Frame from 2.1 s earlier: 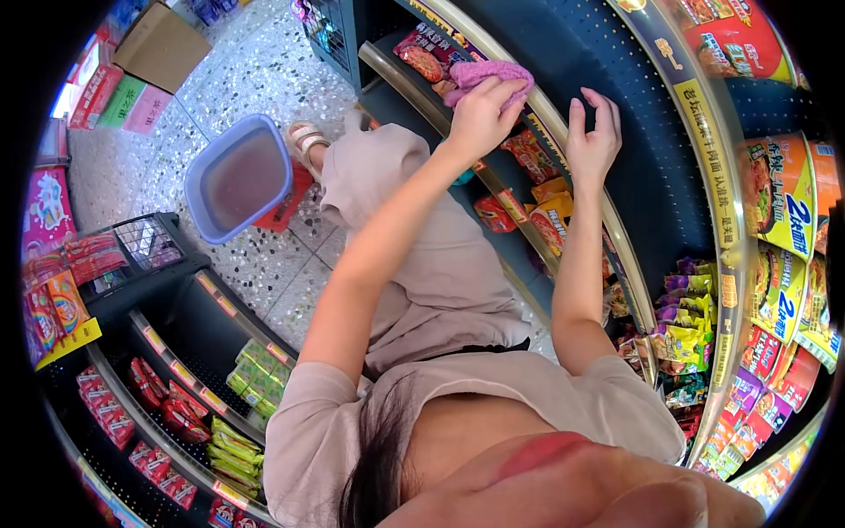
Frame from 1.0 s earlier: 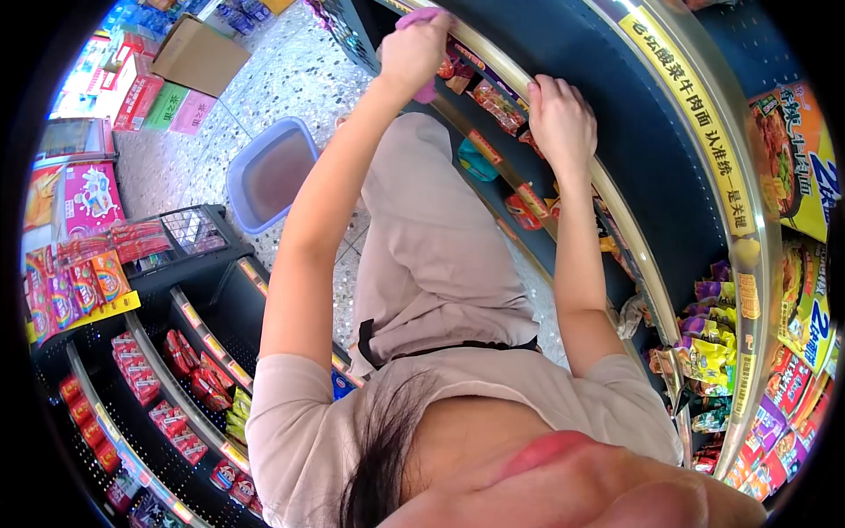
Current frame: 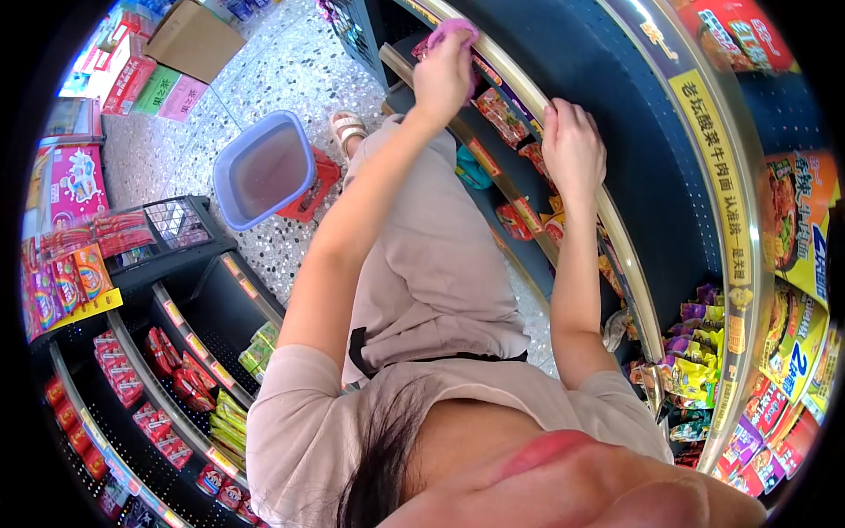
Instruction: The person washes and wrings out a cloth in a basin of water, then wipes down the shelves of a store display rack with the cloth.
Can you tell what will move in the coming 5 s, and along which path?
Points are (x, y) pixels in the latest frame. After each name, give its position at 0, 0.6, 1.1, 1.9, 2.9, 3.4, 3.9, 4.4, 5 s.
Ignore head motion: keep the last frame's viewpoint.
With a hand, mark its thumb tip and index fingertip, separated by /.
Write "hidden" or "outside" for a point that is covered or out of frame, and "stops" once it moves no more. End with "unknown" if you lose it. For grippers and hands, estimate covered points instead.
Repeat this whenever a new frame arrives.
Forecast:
pink-purple cleaning cloth: (457, 40) (443, 33) (396, 20) (479, 74) (566, 282) (549, 274) (684, 254) (617, 148) (626, 134)
left hand: (469, 47)/(469, 36) (443, 23)/(437, 14) outside (500, 80)/(493, 64) (590, 250)/(602, 254) (564, 225)/(571, 228) (502, 149)/(514, 146) (477, 126)/(491, 124) (473, 124)/(489, 123)
right hand: (551, 109)/(558, 108) (548, 106)/(555, 99) (549, 105)/(554, 97) (555, 107)/(558, 106) (598, 285)/(595, 267) (576, 281)/(563, 263) (752, 272)/(749, 248) (609, 152)/(613, 137) (572, 118)/(563, 106)

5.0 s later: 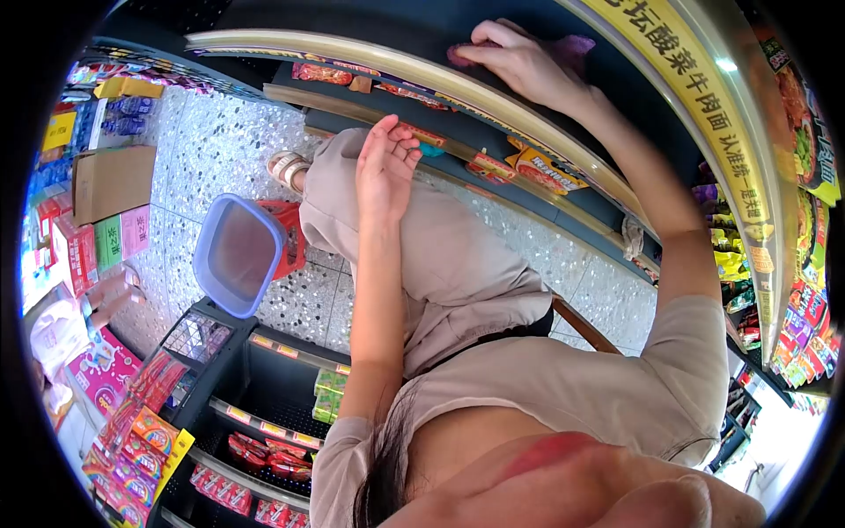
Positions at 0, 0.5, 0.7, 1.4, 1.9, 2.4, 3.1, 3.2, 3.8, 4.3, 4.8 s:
pink-purple cleaning cloth: (548, 50) (534, 32) (532, 35) (543, 48) (518, 30) (528, 39) (541, 47) (540, 43) (518, 31) (529, 36) (538, 38)
left hand: (376, 131)/(394, 118) (382, 129)/(399, 116) (382, 131)/(398, 117) (374, 139)/(390, 125) (376, 136)/(393, 123) (380, 151)/(393, 134) (379, 159)/(393, 141) (381, 157)/(396, 139) (397, 144)/(411, 128) stops
right hand: (477, 64)/(459, 56) (435, 20)/(429, 26) (445, 36)/(454, 36) (486, 82)/(468, 71) (432, 29)/(425, 28) (439, 43)/(438, 40) (491, 85)/(470, 77) (478, 75)/(457, 67) (423, 30)/(420, 32) (450, 64)/(432, 56) (478, 83)/(462, 75)

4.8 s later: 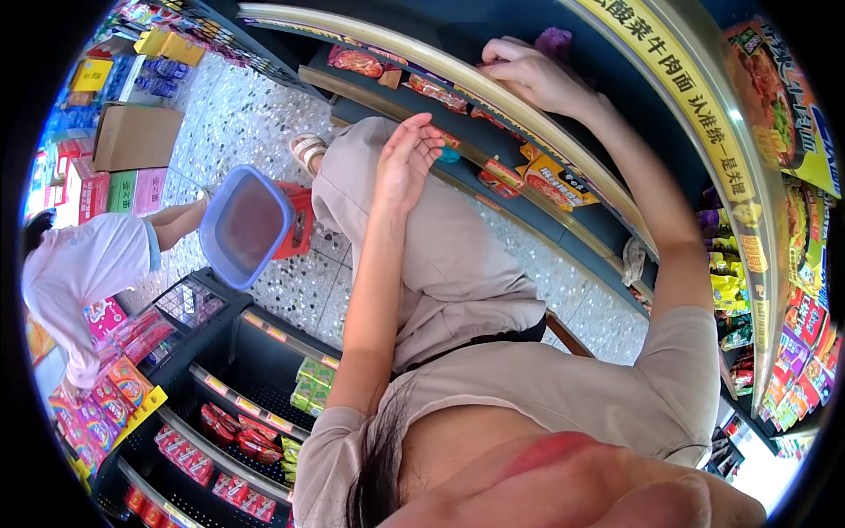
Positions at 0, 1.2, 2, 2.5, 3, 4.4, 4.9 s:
pink-purple cleaning cloth: (552, 46) (529, 75) (555, 95) (548, 82) (553, 88) (637, 164) (644, 182)
left hand: (413, 126)/(428, 117) (445, 134)/(456, 123) (559, 152)/(566, 133) (565, 137)/(566, 115) (563, 149)/(570, 129) (642, 158)/(650, 123) (636, 189)/(649, 189)
right hand: (495, 81)/(481, 73) (547, 94)/(544, 59) (650, 453)/(639, 455) (646, 446)/(639, 450) (648, 440)/(641, 447) (623, 268)/(626, 263) (649, 248)/(671, 245)

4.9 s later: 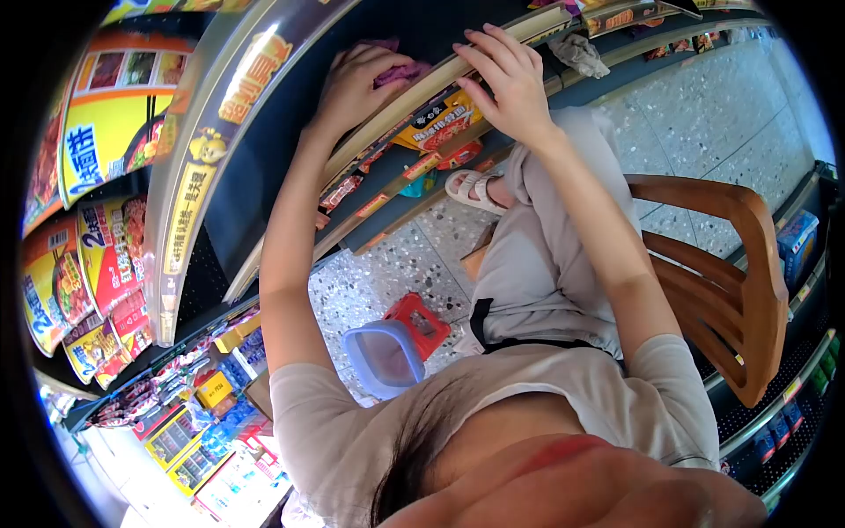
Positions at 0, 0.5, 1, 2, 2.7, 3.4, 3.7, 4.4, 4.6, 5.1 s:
pink-purple cleaning cloth: (393, 69) (395, 18) (410, 43) outside (426, 43) (341, 106) (352, 60) outside outside (429, 16)
left hand: (400, 80)/(406, 60) (406, 6)/(397, 5) (425, 52)/(421, 38) outside (451, 51)/(453, 42) (350, 104)/(344, 95) (366, 48)/(355, 42) outside outside (450, 6)/outside

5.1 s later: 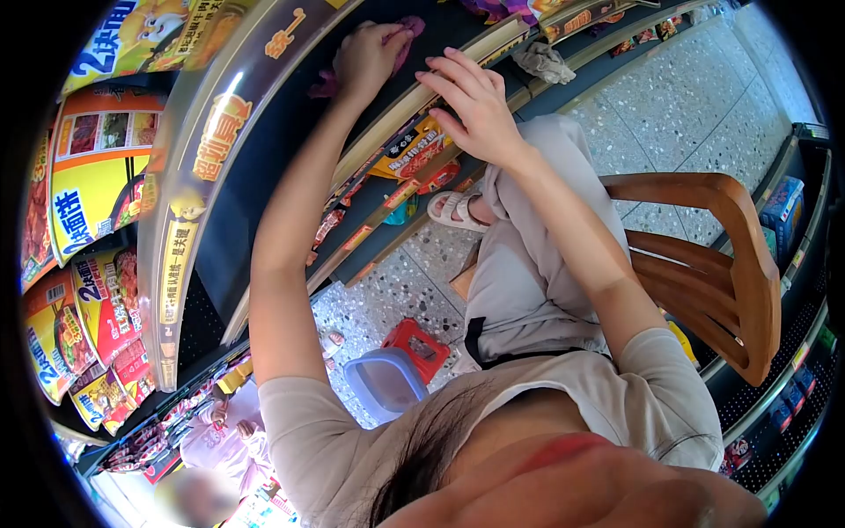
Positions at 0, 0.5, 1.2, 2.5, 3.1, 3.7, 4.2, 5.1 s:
pink-purple cleaning cloth: (389, 45) (387, 4) (402, 11) (347, 41) (293, 107) (286, 138) (341, 138) (442, 40)
left hand: (409, 33)/(398, 27) outside (418, 3)/outside (346, 17)/(336, 13) (292, 71)/(283, 66) (287, 119)/(279, 114) (342, 140)/(343, 125) (447, 30)/(441, 28)

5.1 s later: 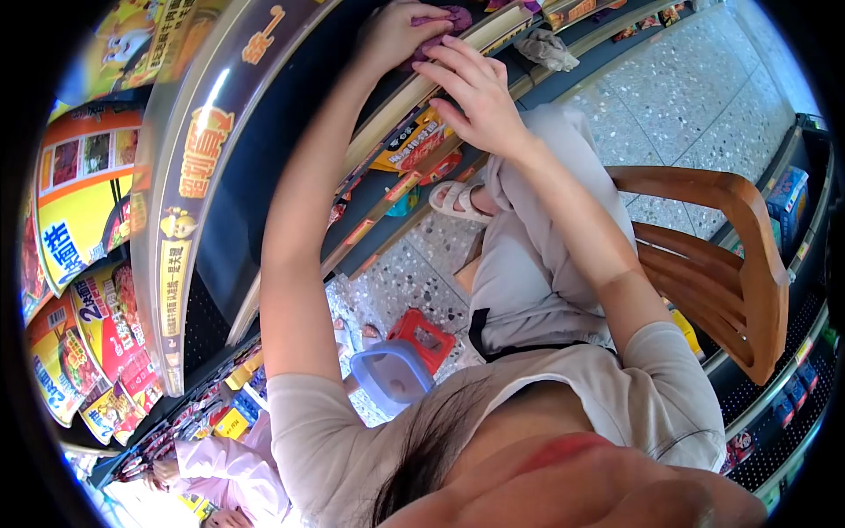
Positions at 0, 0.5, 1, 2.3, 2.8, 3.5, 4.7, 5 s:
pink-purple cleaning cloth: (440, 29) (421, 47) (442, 74) (481, 24) (426, 77) (412, 81) (373, 120) (358, 136)
left hand: (444, 19)/(437, 16) (426, 54)/(424, 43) (436, 87)/(430, 71) (523, 29)/(515, 16) (441, 90)/(434, 77) (459, 86)/(467, 73) (414, 129)/(424, 113) (405, 140)/(412, 127)
right hand: (442, 101)/(421, 69) (446, 110)/(432, 78) (459, 106)/(458, 91) (453, 124)/(453, 120) (451, 127)/(453, 126) (448, 137)/(449, 134) (455, 149)/(456, 145) (453, 152)/(456, 146)

